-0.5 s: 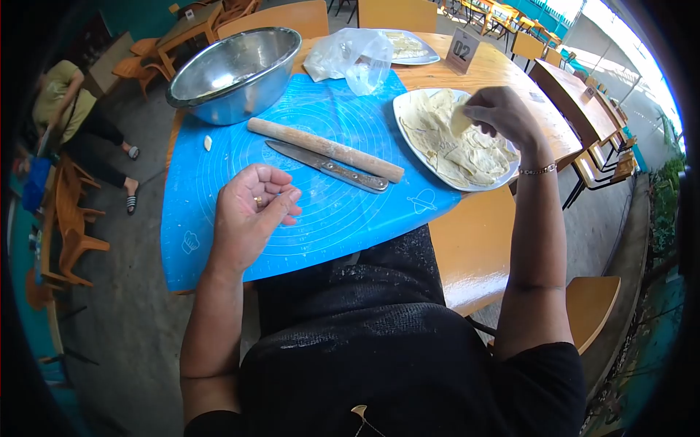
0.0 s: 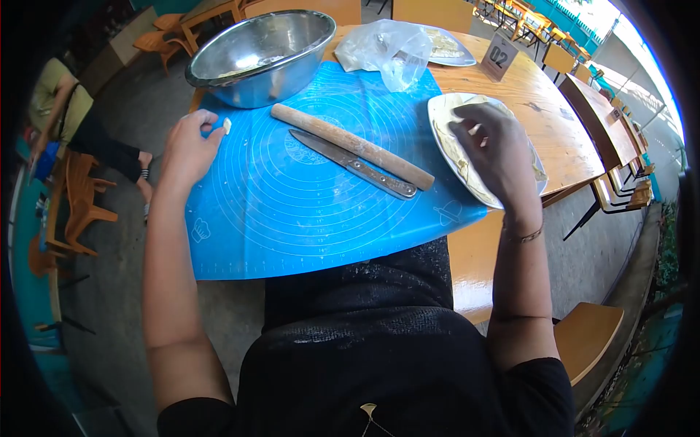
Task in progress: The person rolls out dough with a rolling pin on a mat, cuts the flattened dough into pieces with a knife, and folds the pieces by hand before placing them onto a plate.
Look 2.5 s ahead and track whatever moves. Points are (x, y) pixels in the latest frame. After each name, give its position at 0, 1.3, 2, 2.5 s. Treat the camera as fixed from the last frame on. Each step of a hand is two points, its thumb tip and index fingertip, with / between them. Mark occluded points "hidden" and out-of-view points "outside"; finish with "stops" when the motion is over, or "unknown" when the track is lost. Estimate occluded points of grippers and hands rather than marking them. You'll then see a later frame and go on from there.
wooden rolling pin: (352, 145) (322, 126) (265, 193) (280, 217)
small dough lump: (226, 127) (303, 159) (287, 189) (287, 189)
left hand: (222, 124)/(211, 118) (303, 158)/(299, 150) (269, 189)/(255, 192) (270, 233)/(254, 200)
right hand: (453, 126)/(459, 117) (376, 147)/(391, 142) (299, 161)/(321, 156) (312, 195)/(320, 172)

